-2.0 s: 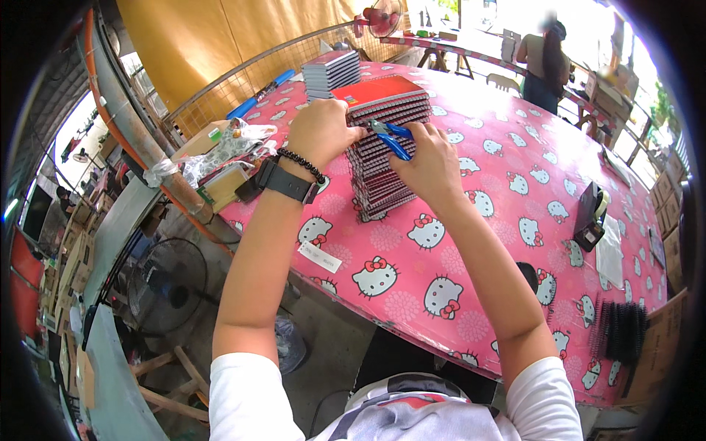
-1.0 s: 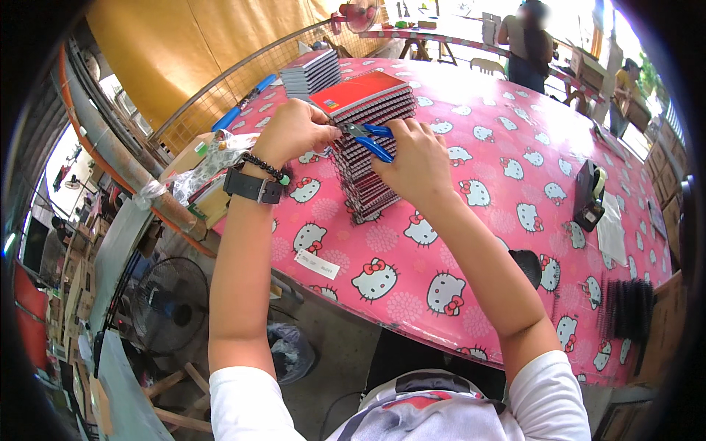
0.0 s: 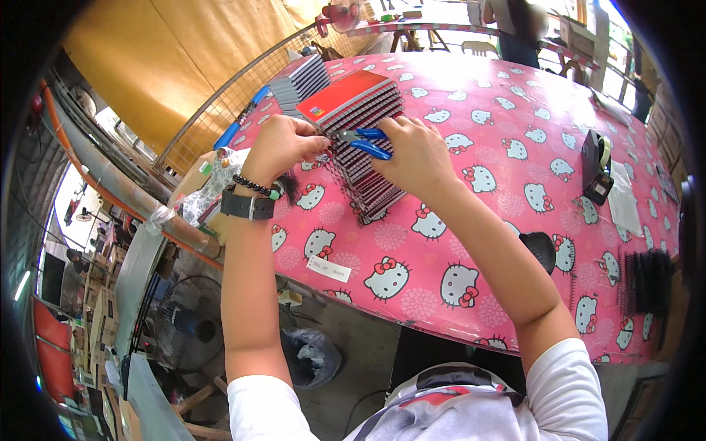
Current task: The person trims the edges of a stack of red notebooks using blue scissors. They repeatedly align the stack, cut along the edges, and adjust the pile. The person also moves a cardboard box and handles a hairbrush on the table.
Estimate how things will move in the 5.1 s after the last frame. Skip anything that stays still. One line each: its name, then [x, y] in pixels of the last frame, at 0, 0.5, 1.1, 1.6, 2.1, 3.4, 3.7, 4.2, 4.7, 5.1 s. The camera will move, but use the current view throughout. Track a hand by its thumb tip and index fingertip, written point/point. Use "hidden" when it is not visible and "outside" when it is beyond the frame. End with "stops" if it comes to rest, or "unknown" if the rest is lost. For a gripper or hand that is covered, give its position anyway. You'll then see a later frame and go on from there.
blue-handled cutting pliers: [365, 141] [356, 145] [373, 148] [369, 153] [373, 157] [368, 168] [379, 171] [379, 174] [376, 180] [380, 182]
left hand: [325, 143]/[318, 145] [324, 144]/[318, 144] [325, 152]/[318, 150] [334, 156]/[325, 151] [331, 156]/[324, 153] [320, 152]/[321, 162] [310, 154]/[326, 163] stops
right hand: [376, 154]/[387, 137] [371, 165]/[380, 143] [383, 170]/[392, 153] [383, 171]/[392, 149] [385, 174]/[392, 157] [379, 182]/[389, 168] [387, 185]/[395, 166] [387, 192]/[394, 173] stops

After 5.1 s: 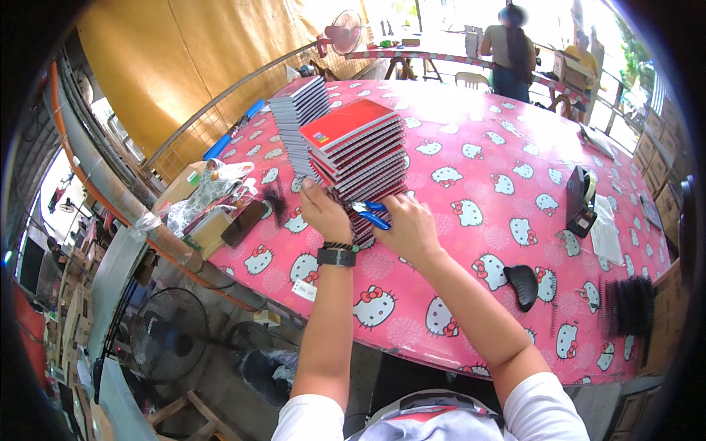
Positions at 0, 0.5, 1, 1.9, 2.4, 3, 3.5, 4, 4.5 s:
blue-handled cutting pliers: [371, 213] [367, 215] [368, 220] [463, 247] [443, 238] [455, 230] [465, 223] [471, 238] [377, 218]
left hand: [303, 181]/[321, 189] [300, 183]/[316, 189] [298, 187]/[315, 193] [379, 255]/[383, 268] [427, 289]/[424, 275] [343, 269]/[339, 281] [189, 354]/[187, 356] [255, 350]/[250, 346] [348, 218]/[332, 203]
right hand: [378, 227]/[387, 207] [378, 227]/[385, 204] [379, 228]/[389, 212] [449, 251]/[456, 248] [436, 244]/[444, 238] [442, 239]/[450, 230] [450, 232]/[455, 227] [454, 240]/[460, 235] [380, 233]/[390, 214]

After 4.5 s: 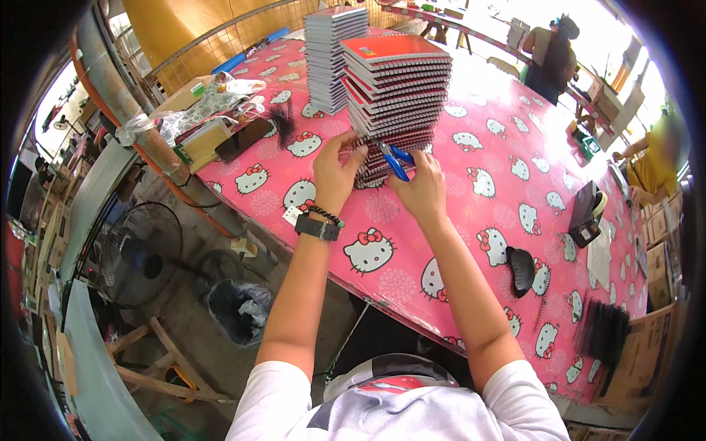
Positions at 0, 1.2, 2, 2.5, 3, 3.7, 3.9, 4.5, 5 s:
blue-handled cutting pliers: [395, 159] [393, 166] [386, 167] [386, 170] [387, 171] [389, 178] [390, 181] [410, 189] [394, 181]
left hand: [365, 150]/[351, 131] [359, 148]/[354, 135] [356, 153]/[349, 139] [358, 156]/[350, 143] [361, 157]/[353, 147] [362, 157]/[354, 150] [358, 156]/[355, 153] [353, 159]/[354, 159] [356, 158]/[359, 162]
right hand: [394, 175]/[408, 158] [395, 182]/[409, 164] [388, 181]/[406, 168] [390, 183]/[406, 173] [391, 184]/[408, 175] [390, 192]/[405, 174] [391, 196]/[405, 185] [410, 201]/[416, 182] [398, 195]/[409, 175]

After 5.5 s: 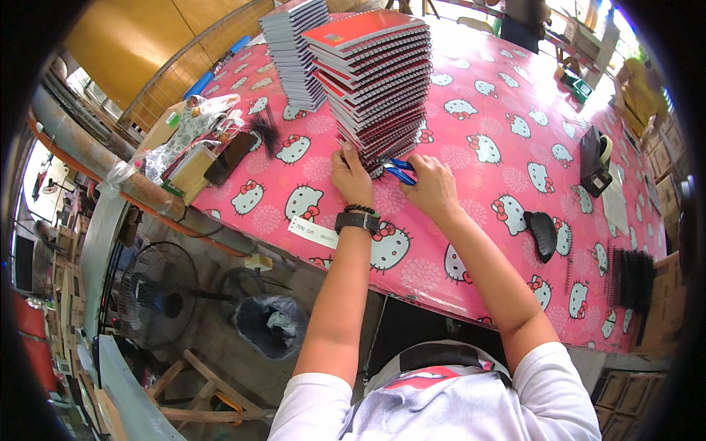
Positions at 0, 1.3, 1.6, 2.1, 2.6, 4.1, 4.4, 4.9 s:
blue-handled cutting pliers: [398, 170] [386, 176] [389, 178] [390, 181] [428, 188] [390, 177] [379, 177] [384, 177]
left hand: [345, 142]/[353, 153] [335, 141]/[348, 153] [333, 142]/[347, 153] [323, 147]/[338, 154] [383, 234]/[347, 196] [356, 173]/[348, 171] [354, 173]/[347, 171] [363, 181]/[352, 173]
right hand: [403, 181]/[408, 163] [395, 188]/[403, 172] [399, 192]/[408, 175] [401, 193]/[408, 178] [429, 202]/[437, 175] [404, 185]/[406, 173] [393, 183]/[396, 170] [402, 183]/[402, 169]

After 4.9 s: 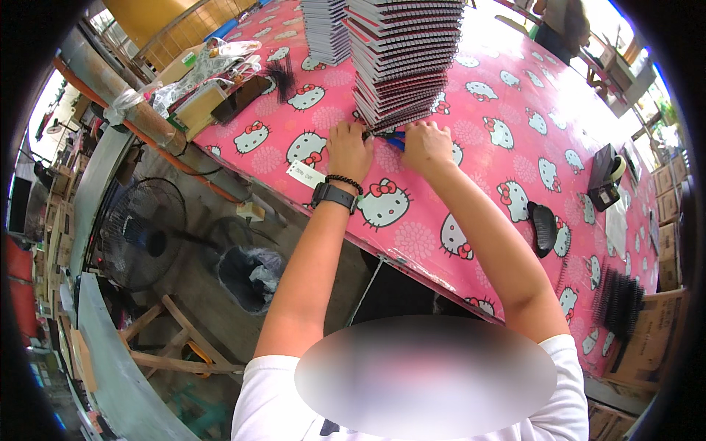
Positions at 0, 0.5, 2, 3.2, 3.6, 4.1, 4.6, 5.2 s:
blue-handled cutting pliers: [394, 139] [436, 160] [424, 60] [399, 55] [404, 53] [408, 77] [404, 74] [402, 92]
left hand: [371, 139]/[362, 130] [376, 165]/[371, 154] [410, 32]/outside [398, 30]/outside [396, 31]/outside [392, 31]/outside [379, 35]/outside [376, 38]/outside
right hand: [411, 148]/[413, 135] [440, 171]/[443, 148] [418, 85]/[430, 44] [395, 66]/[407, 40] [398, 65]/[397, 52] [403, 76]/[401, 53] [405, 79]/[396, 70] [396, 91]/[392, 73]

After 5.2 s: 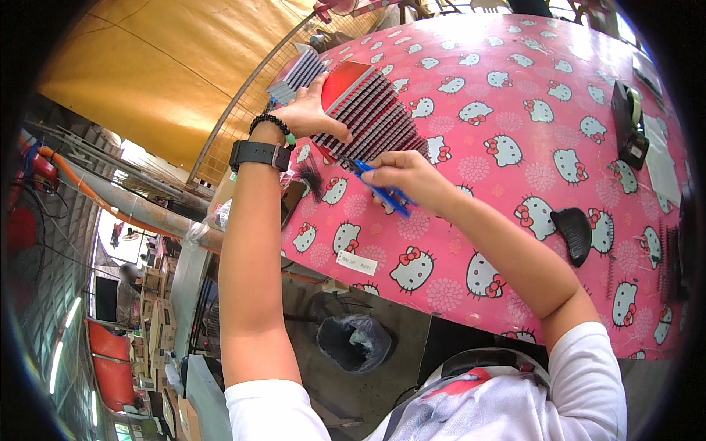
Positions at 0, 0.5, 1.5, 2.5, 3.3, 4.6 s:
blue-handled cutting pliers: [377, 183] [371, 179] [376, 188] [379, 183] [383, 187] [392, 205]
right hand: [370, 187]/[364, 169] [378, 193]/[368, 166] [382, 204]/[376, 174] [375, 197]/[378, 172] [386, 203]/[384, 173] [389, 197]/[380, 201]

